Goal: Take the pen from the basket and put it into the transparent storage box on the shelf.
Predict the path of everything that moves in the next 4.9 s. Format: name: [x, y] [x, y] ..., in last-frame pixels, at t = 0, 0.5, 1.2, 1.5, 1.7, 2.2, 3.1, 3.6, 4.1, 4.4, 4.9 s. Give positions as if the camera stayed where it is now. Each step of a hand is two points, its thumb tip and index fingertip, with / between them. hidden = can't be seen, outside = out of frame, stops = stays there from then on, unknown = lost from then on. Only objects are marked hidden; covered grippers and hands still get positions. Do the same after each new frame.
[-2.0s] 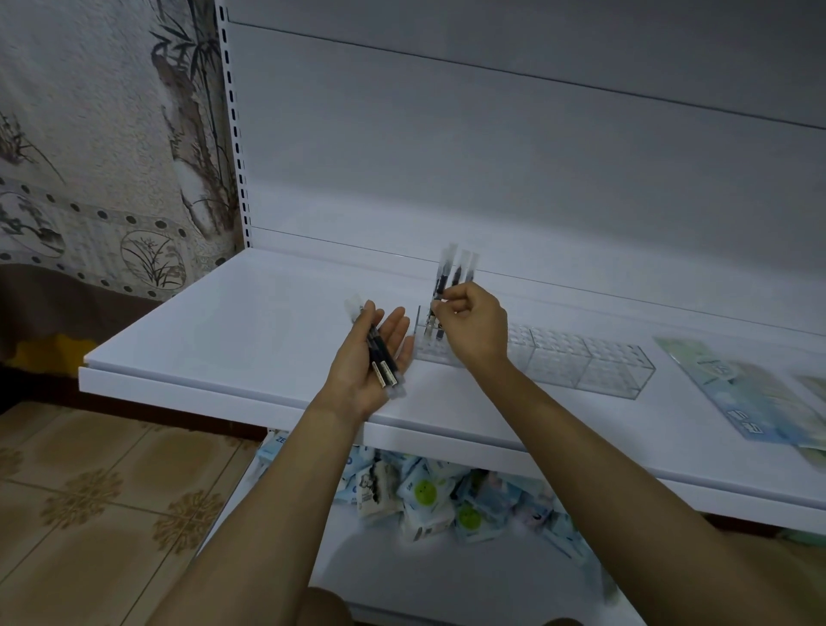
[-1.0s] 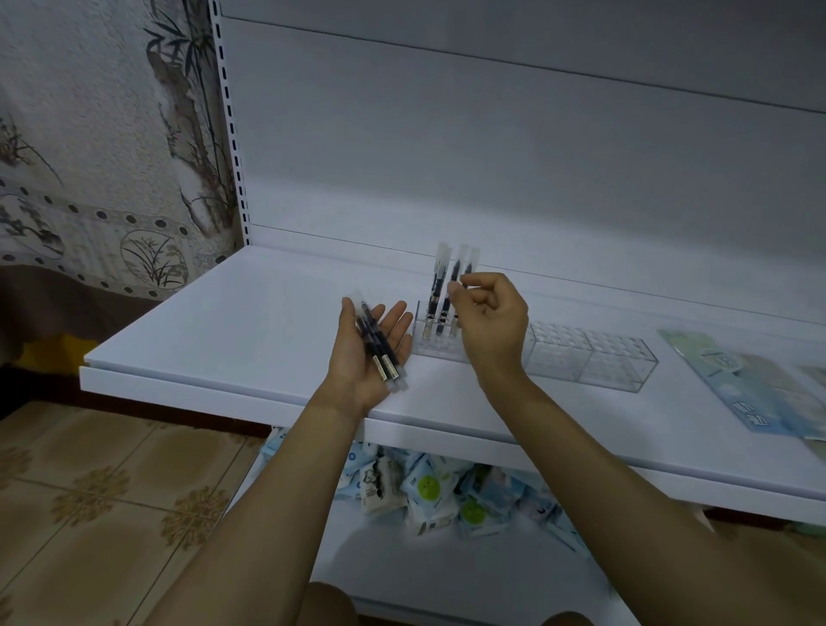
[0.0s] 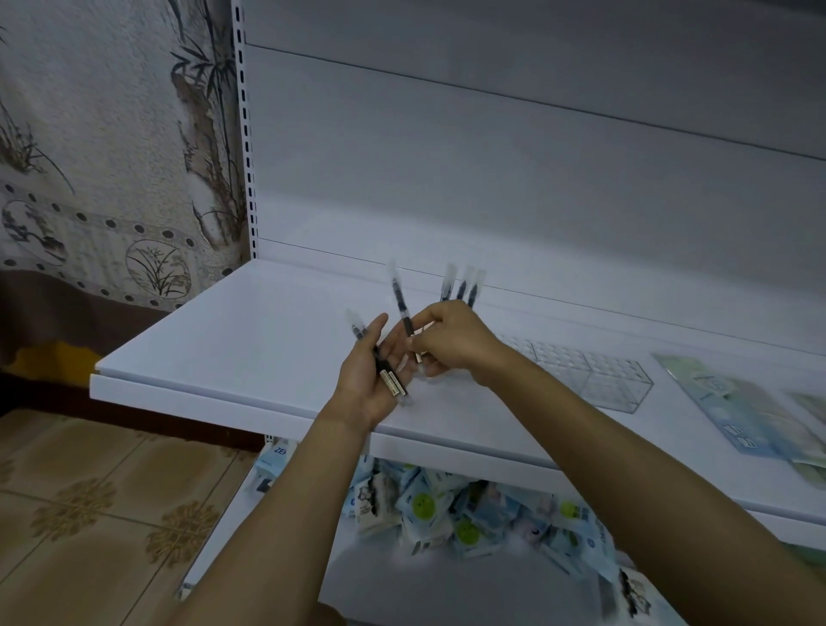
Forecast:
black pen with clear cap: [405, 316] [467, 286] [482, 289] [469, 300] [460, 304] [473, 313] [472, 306] [462, 305] [456, 310] stops
left hand: [389, 323]/[401, 317] [363, 321]/[384, 333] [374, 317]/[395, 313] [390, 328]/[392, 329] [380, 318]/[387, 311] [380, 320]/[388, 312] [389, 319]/[395, 312] stops
right hand: [411, 344]/[406, 333] [461, 307]/[463, 304] [466, 302]/[480, 298] [455, 312]/[465, 308] [449, 317]/[456, 314] [452, 313]/[457, 312] [463, 307]/[474, 297] [455, 309]/[466, 297] [451, 313]/[463, 306] [455, 311]/[461, 307] [469, 309]/[474, 303]

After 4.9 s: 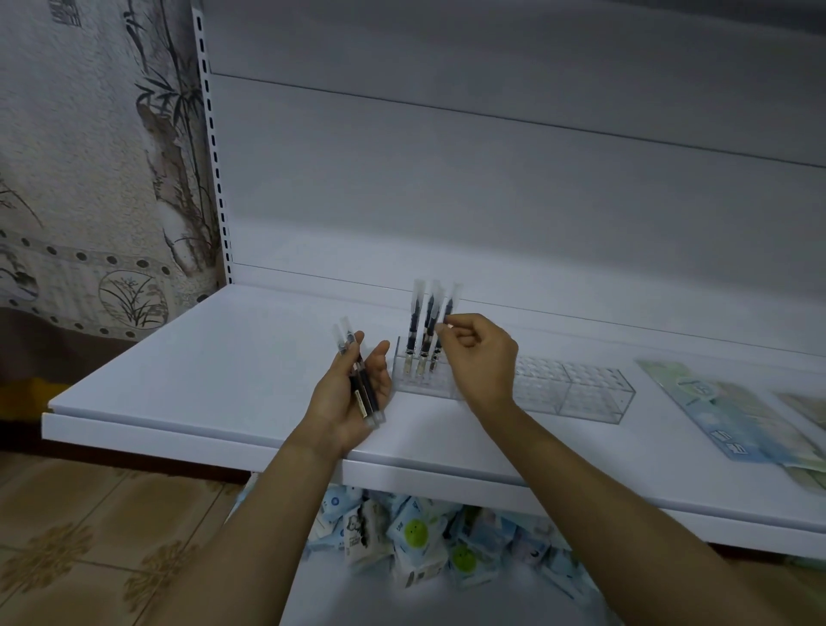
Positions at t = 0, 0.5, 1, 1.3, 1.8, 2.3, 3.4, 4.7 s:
black pen with clear cap: hidden hidden hidden [366, 355] [411, 304] [480, 291] [448, 324] [444, 329]
left hand: [364, 341]/[373, 334] [333, 334]/[365, 334] [357, 345]/[374, 335] [361, 347]/[385, 346] [361, 342]/[370, 334] stops
right hand: [442, 324]/[447, 318] [382, 357]/[380, 355] [357, 376]/[356, 378] [360, 365]/[359, 358] [418, 328]/[403, 315] [478, 296]/[474, 294] [444, 328]/[446, 335] [449, 338]/[456, 357]

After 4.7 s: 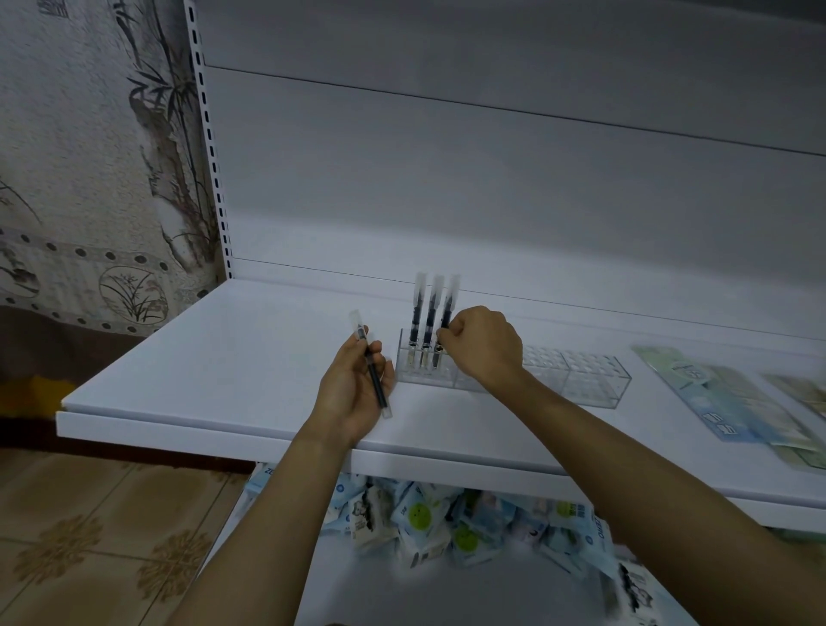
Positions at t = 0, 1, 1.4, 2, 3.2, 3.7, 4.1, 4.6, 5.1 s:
black pen with clear cap: [372, 365] [379, 362] [403, 304] [425, 302] [416, 325] [417, 324] [421, 334] [421, 334] hidden
left hand: [367, 336]/[373, 331] [368, 337]/[384, 325] [358, 333]/[374, 326] [383, 340]/[387, 335] [414, 360]/[404, 340] [417, 360]/[409, 339] [405, 373]/[394, 344] [453, 446]/[436, 420] outside
right hand: [450, 330]/[458, 348] [377, 357]/[374, 366] [393, 309]/[396, 300] [417, 304]/[426, 299] [408, 324]/[420, 324] [407, 325]/[427, 324] [457, 350]/[471, 331] [523, 467]/[528, 436] outside

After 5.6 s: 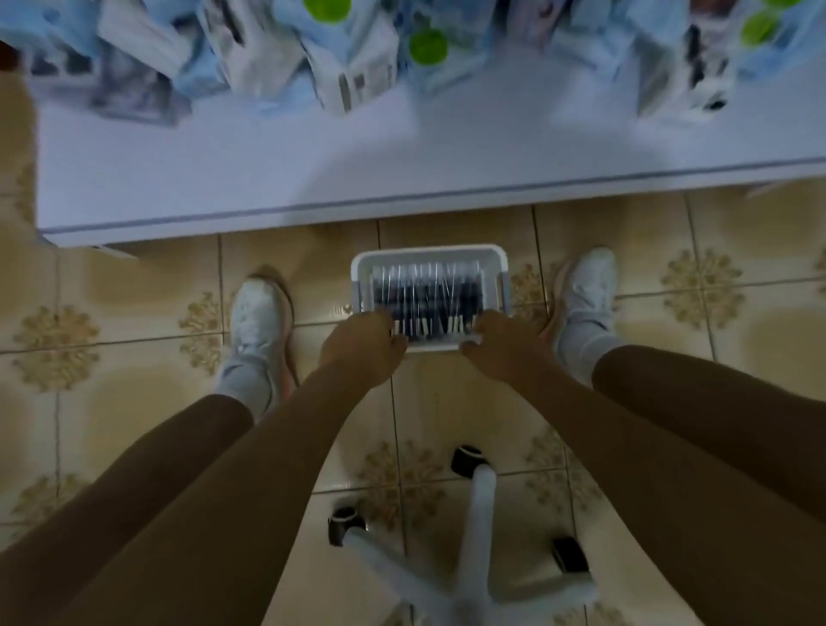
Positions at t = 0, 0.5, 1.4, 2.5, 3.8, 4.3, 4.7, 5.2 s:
large bunch of black pens: hidden hidden [419, 301] [420, 262] hidden hidden hidden hidden
left hand: [400, 324]/[392, 328] [402, 311]/[395, 320] [436, 298]/[410, 311] [427, 243]/[438, 255] unknown
right hand: [463, 338]/[476, 330] [445, 318]/[460, 305] [434, 320]/[430, 310] [427, 266]/[423, 264] unknown

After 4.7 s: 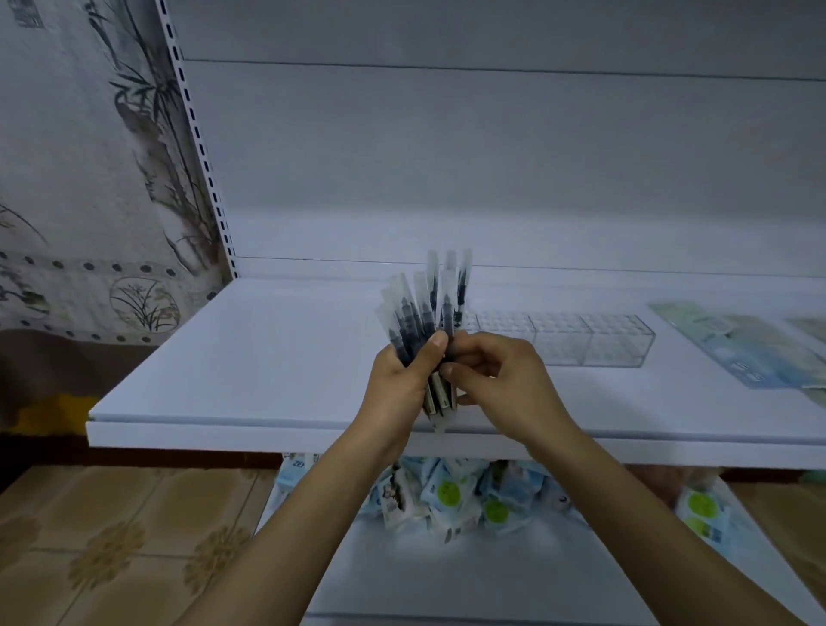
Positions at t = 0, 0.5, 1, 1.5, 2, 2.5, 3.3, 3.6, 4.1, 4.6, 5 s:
large bunch of black pens: [422, 346] [405, 319] [411, 329] [410, 330] [402, 335] stops
black pen with clear cap: [449, 338] [481, 277] [502, 271] [473, 274] [471, 272] [469, 271] [461, 288] [458, 296] stops
left hand: [441, 334]/[458, 339] [426, 306]/[438, 308] [433, 320]/[443, 330] [433, 324]/[439, 328] [422, 326]/[429, 322] stops
right hand: [446, 364]/[438, 355] [461, 302]/[467, 293] [470, 281]/[475, 277] [446, 280]/[454, 274] [447, 274]/[456, 272] [446, 277]/[454, 275] [439, 298]/[449, 297] [436, 307]/[447, 302] [438, 305]/[453, 297] [447, 310]/[449, 307] [445, 310]/[451, 310]

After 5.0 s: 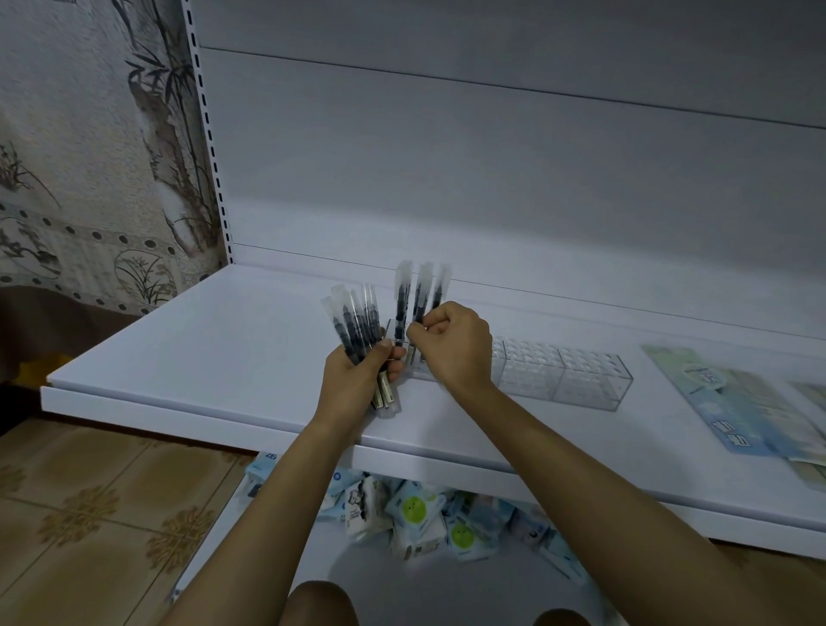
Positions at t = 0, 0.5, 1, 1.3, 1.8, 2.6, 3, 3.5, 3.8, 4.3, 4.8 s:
large bunch of black pens: [365, 345] [366, 347] [361, 345] [356, 344] [368, 345] [380, 352] [371, 347] [335, 345] stops
black pen with clear cap: hidden hidden hidden hidden hidden [415, 337] [429, 329] [476, 296] [487, 300] [445, 303] [432, 316]
left hand: [387, 340]/[395, 338] [387, 341]/[396, 339] [383, 340]/[390, 335] [378, 334]/[390, 342] [397, 340]/[408, 340] [406, 349]/[417, 342] [396, 340]/[409, 341] [359, 328]/[365, 329] stops
right hand: [415, 324]/[421, 325] [415, 323]/[418, 319] [415, 325]/[420, 322] [418, 324]/[423, 320] [390, 328]/[393, 326] [413, 332]/[414, 334] [433, 318]/[438, 315] [472, 298]/[487, 291] [483, 300]/[497, 295] [442, 310]/[452, 295] [427, 321]/[436, 318]

